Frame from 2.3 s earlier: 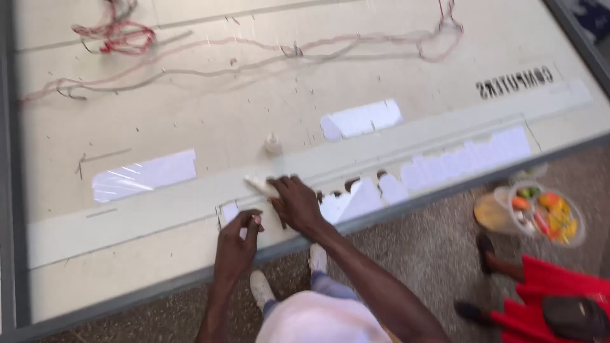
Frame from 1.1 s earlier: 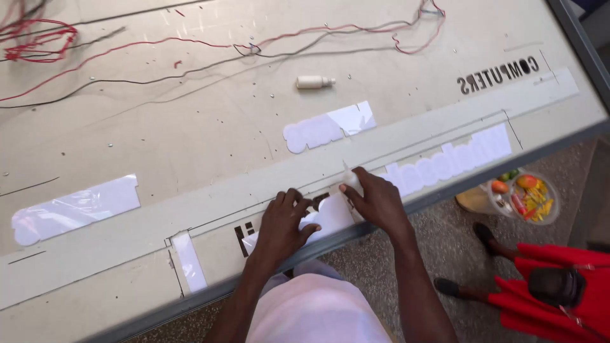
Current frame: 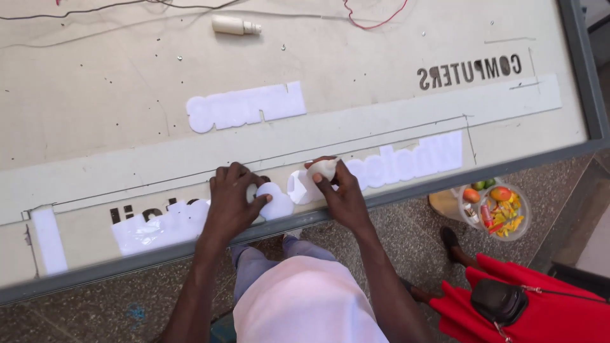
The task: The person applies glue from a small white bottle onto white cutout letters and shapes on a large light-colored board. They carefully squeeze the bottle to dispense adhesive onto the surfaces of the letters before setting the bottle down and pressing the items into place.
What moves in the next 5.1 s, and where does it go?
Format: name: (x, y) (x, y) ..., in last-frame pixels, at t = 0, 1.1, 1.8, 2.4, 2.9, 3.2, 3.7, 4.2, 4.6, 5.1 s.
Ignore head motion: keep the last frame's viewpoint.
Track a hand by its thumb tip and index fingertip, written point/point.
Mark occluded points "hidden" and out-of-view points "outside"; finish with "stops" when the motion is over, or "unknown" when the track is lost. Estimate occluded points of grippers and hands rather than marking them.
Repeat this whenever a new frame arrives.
small white glue bottle with nozzle: (323, 170) (270, 188) (260, 130) (288, 164) (295, 183) (287, 188) (290, 163) (311, 190) (307, 177) (281, 144)
white ampersand-shaped cutout: (274, 201) (238, 175) (201, 166) (238, 174) (244, 192) (260, 220) (254, 218) (231, 183) (227, 178) (209, 165)
left hand: (267, 198)/(261, 188) (240, 200)/(228, 167) (213, 193)/(189, 152) (245, 194)/(218, 160) (246, 215)/(227, 186) (258, 245)/(246, 211) (249, 242)/(238, 210) (236, 211)/(218, 184) (233, 205)/(209, 179) (207, 191)/(189, 161)
right hand: (315, 174)/(312, 163) (255, 199)/(253, 187) (233, 138)/(231, 115) (259, 173)/(268, 170) (276, 193)/(275, 171) (258, 207)/(275, 187) (264, 169)/(277, 161) (293, 200)/(309, 177) (295, 188)/(302, 164) (268, 154)/(273, 137)

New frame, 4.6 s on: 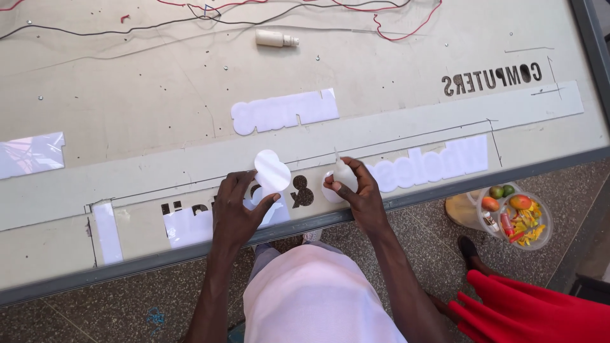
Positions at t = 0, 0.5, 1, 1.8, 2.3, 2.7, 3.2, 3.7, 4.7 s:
small white glue bottle with nozzle: (343, 174) (318, 144) (311, 145) stops
white ampersand-shaped cutout: (272, 172) (254, 161) (227, 153) (235, 155) stops
left hand: (278, 197)/(255, 174) (252, 186)/(236, 158) (255, 185)/(250, 169) (289, 200)/(290, 195) (305, 192)/(302, 189) (303, 191)/(301, 189) (292, 203)/(293, 199) (289, 204)/(293, 194) (283, 205)/(286, 188)
right hand: (335, 183)/(340, 162) (307, 152)/(313, 137) (322, 168)/(324, 153) (300, 190)/(302, 190) (335, 169)/(329, 172) (331, 172)/(325, 174) (311, 199)/(304, 198) (302, 199)/(303, 200) (301, 201)/(298, 204)

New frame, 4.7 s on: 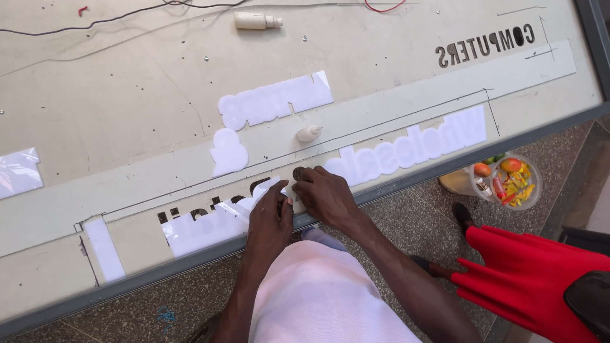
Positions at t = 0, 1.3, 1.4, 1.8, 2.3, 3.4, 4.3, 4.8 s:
small white glue bottle with nozzle: (308, 133) (308, 133) (308, 133) (308, 133) (344, 166) (289, 178) (317, 181) (358, 181)
white ampersand-shaped cutout: (228, 152) (228, 152) (228, 152) (228, 152) (228, 152) (256, 174) (292, 199) (334, 201)
left hand: (285, 200)/(285, 181) (293, 201)/(300, 200) (293, 201)/(299, 199) (311, 193)/(316, 186) (301, 192)/(301, 186) (267, 201)/(251, 157) (287, 224)/(278, 195) (334, 225)/(318, 204)
right hand: (302, 193)/(299, 196) (353, 163)/(352, 154) (341, 166)/(339, 159) (310, 143)/(324, 107) (337, 167)/(336, 158) (283, 195)/(272, 183) (299, 195)/(300, 185) (353, 195)/(344, 182)

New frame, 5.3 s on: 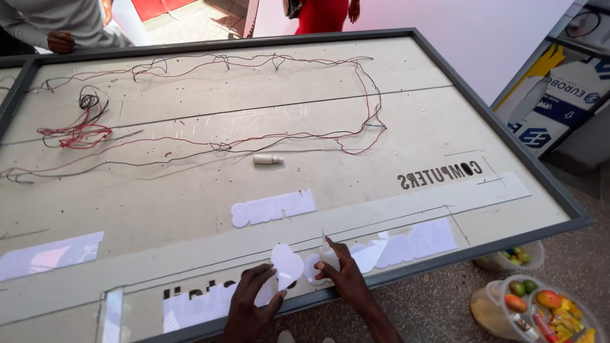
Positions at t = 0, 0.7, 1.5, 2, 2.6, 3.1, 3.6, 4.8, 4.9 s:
small white glue bottle with nozzle: (328, 256) (314, 261) (309, 257) (308, 259) (305, 261) (309, 262) (304, 267) (303, 272) (303, 273)
white ampersand-shaped cutout: (286, 265) (248, 258) (254, 259) (255, 259) (259, 260) stops
left hand: (283, 291)/(275, 270) (247, 282)/(233, 264) (252, 282)/(242, 268) (253, 283)/(243, 268) (257, 284)/(246, 268) (256, 283)/(245, 269) (257, 283)/(246, 268) stops
right hand: (317, 264)/(323, 237) (304, 258)/(312, 257) (296, 253)/(302, 250) (296, 256)/(300, 250) (291, 259)/(296, 253) (294, 261)/(300, 258) (291, 266)/(296, 259) (288, 274)/(289, 267) (288, 274)/(289, 268)

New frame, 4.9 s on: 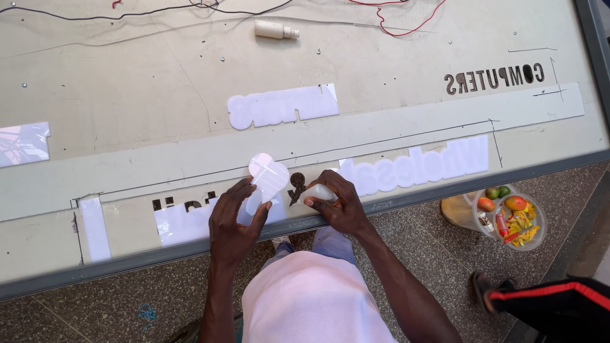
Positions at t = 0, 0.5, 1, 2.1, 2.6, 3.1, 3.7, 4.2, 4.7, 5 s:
small white glue bottle with nozzle: (318, 194) (325, 192) (333, 192) (344, 186) (340, 182) (337, 181) (329, 174) (332, 167) (333, 153) (373, 123)
left hand: (269, 202)/(256, 186) (268, 202)/(255, 187) (268, 208)/(256, 191) (267, 210)/(255, 192) (265, 208)/(254, 193) (265, 209)/(254, 193) (264, 208)/(252, 193) (259, 206)/(242, 186) (261, 211)/(248, 183) (272, 206)/(256, 175)
right hand: (304, 199)/(306, 191) (311, 195)/(313, 189) (318, 197)/(321, 189) (331, 185)/(339, 183) (326, 182)/(333, 180) (324, 178)/(331, 177) (317, 174)/(324, 170) (320, 169)/(328, 167) (322, 161)/(326, 142) (361, 132)/(372, 115)

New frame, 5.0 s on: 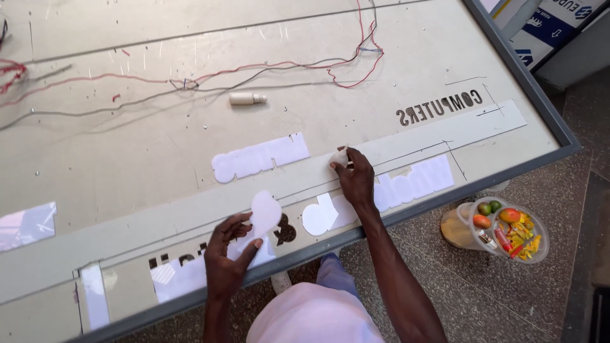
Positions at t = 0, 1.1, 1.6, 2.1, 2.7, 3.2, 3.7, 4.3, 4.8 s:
white ampersand-shaped cutout: (264, 212) (285, 212) (287, 209) (289, 218) (287, 224) stops
white 'Retail' word cutout: (212, 272) (212, 272) (216, 263) (194, 270) stops
left hand: (260, 244)/(243, 217) (279, 236)/(272, 214) (259, 256)/(246, 210) (266, 241)/(256, 222) (281, 253)/(271, 225) (277, 252)/(274, 226) (273, 250)/(273, 225) (274, 250)/(271, 230) (275, 253)/(272, 232)
right hand: (333, 168)/(339, 152) (299, 231)/(294, 210) (293, 227)/(292, 208) (294, 236)/(297, 220) (293, 242)/(293, 225) (301, 222)/(298, 205) (298, 218)/(295, 204) (300, 221)/(294, 205) (306, 237)/(291, 209)

